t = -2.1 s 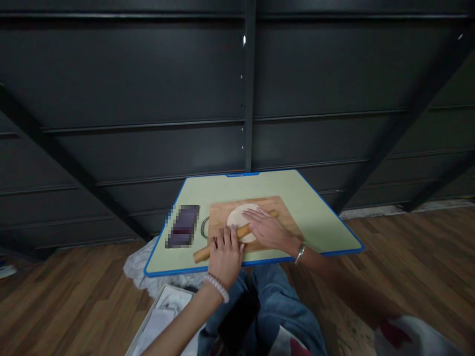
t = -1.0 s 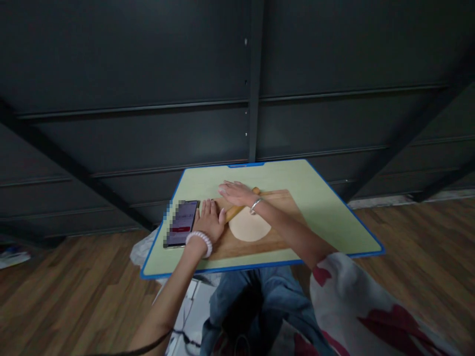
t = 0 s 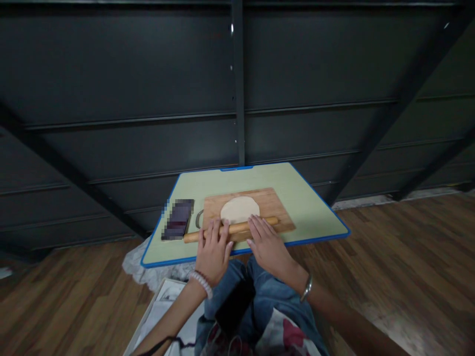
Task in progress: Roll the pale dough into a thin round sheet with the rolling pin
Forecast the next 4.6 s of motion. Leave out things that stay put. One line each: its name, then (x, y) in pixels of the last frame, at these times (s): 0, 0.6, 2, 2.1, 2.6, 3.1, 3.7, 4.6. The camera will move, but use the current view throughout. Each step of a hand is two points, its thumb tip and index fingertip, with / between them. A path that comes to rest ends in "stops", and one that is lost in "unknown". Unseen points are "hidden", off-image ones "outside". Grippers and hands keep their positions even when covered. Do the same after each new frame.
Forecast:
wooden rolling pin: (232, 229) (231, 206) (232, 214) (231, 217) (239, 217) (250, 206) (253, 203) (240, 214)
left hand: (229, 240)/(228, 221) (232, 196)/(226, 197) (229, 215)/(225, 203) (229, 221)/(225, 207) (235, 215)/(236, 201) (255, 193)/(252, 190) (259, 190)/(259, 191) (241, 216)/(243, 206)
right hand: (249, 240)/(247, 220) (245, 200)/(244, 189) (249, 222)/(247, 209) (253, 228)/(247, 216) (259, 239)/(254, 223) (264, 210)/(265, 201) (265, 207)/(263, 200) (257, 222)/(256, 215)

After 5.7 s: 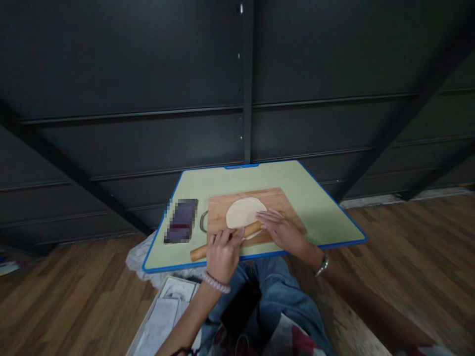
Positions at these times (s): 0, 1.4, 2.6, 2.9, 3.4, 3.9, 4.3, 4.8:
wooden rolling pin: (237, 235) (223, 224) (228, 236) (235, 237) (240, 214) (240, 201) (241, 202) (242, 221)
left hand: (240, 240)/(244, 230) (222, 229)/(219, 228) (221, 245)/(225, 228) (228, 245)/(230, 224) (243, 205)/(239, 197) (242, 179)/(238, 187) (238, 186)/(235, 183) (237, 224)/(234, 208)
right hand: (263, 226)/(253, 219) (217, 201)/(213, 200) (228, 226)/(225, 216) (239, 246)/(235, 227) (248, 209)/(251, 198) (249, 183)/(249, 183) (250, 188)/(250, 189) (248, 236)/(249, 216)

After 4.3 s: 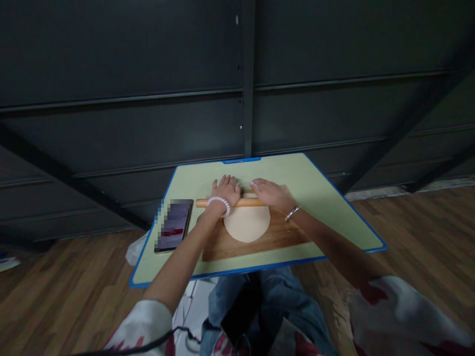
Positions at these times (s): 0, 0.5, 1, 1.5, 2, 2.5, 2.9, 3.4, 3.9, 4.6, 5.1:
wooden rolling pin: (241, 202) (242, 226) (238, 226) (236, 201) (233, 196) (239, 210) (239, 223) (238, 235) (248, 231) (293, 188) (294, 191)
left hand: (238, 185)/(235, 180) (238, 230)/(233, 211) (234, 233)/(229, 211) (234, 191)/(229, 189) (229, 183)/(227, 185) (238, 208)/(237, 197) (231, 230)/(241, 215) (234, 238)/(243, 229) (233, 238)/(244, 232) (252, 232)/(255, 224) (251, 222)/(257, 215)
right hand: (251, 187)/(251, 187) (250, 244)/(251, 221) (258, 238)/(255, 216) (247, 187)/(248, 180) (243, 178)/(243, 179) (257, 209)/(252, 197) (266, 230)/(257, 219) (260, 234)/(259, 229) (266, 237)/(262, 229) (302, 194)/(296, 205) (302, 196)/(295, 208)

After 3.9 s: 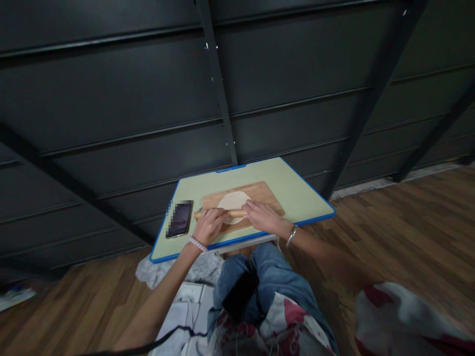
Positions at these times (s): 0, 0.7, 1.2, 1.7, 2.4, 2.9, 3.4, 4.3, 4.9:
wooden rolling pin: (233, 214) (263, 179) (263, 181) (266, 179) (251, 182) (256, 163) (234, 165) (239, 166) (240, 154)
left hand: (222, 219)/(230, 215) (238, 217)/(241, 212) (235, 207)/(240, 204) (230, 195)/(231, 198) (206, 195)/(208, 186) (224, 202)/(227, 193) (236, 213)/(231, 198) stops
right hand: (246, 216)/(244, 211) (269, 182)/(267, 192) (269, 183)/(266, 193) (273, 183)/(268, 194) (255, 192)/(258, 198) (242, 181)/(250, 188) (222, 181)/(231, 188) (224, 188)/(231, 193) (223, 174)/(233, 179)

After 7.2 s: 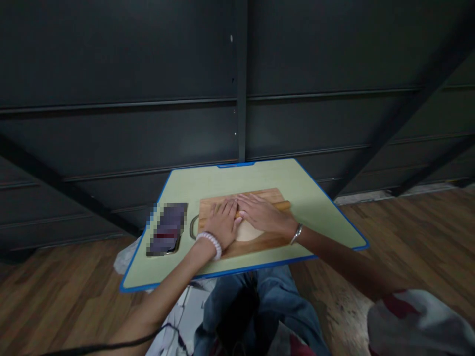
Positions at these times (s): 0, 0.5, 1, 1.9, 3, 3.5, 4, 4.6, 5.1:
wooden rolling pin: (246, 213) (243, 208) (249, 226) (246, 211) (246, 210) (247, 224) (242, 236) (228, 220) (227, 216)
left hand: (240, 217)/(238, 203) (237, 203)/(234, 194) (233, 236)/(241, 218) (242, 202)/(240, 196) (238, 199)/(236, 192) (236, 224)/(233, 210) (242, 253)/(235, 230) (225, 235)/(217, 221) (221, 235)/(214, 220)
right hand: (242, 213)/(235, 201) (242, 200)/(237, 193) (251, 237)/(242, 220) (245, 204)/(240, 196) (243, 202)/(242, 198) (247, 235)/(239, 221) (245, 228)/(236, 216) (216, 200)/(212, 194) (212, 195)/(211, 194)

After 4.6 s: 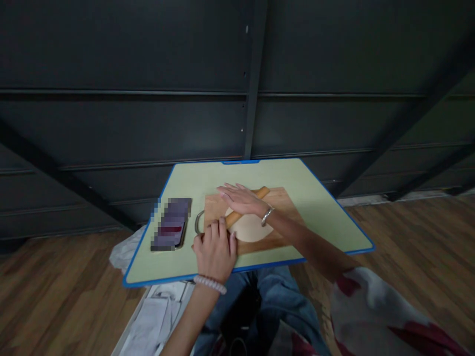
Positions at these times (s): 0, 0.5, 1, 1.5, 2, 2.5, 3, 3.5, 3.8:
wooden rolling pin: (233, 218) (232, 213) (250, 228) (256, 232) (244, 209) (240, 203) (246, 217) (249, 229) (248, 218)
left hand: (231, 233)/(223, 218) (228, 232)/(220, 217) (248, 260)/(246, 235) (257, 260)/(255, 234) (235, 206)/(233, 198) (227, 188)/(227, 187) (233, 212)/(235, 201) (240, 248)/(235, 218) (244, 224)/(239, 205)
right hand: (221, 197)/(217, 191) (217, 192)/(216, 190) (255, 214)/(245, 203) (269, 227)/(260, 212) (243, 197)/(238, 189) (235, 190)/(236, 182) (252, 212)/(249, 206) (269, 234)/(264, 217) (266, 213)/(265, 200)

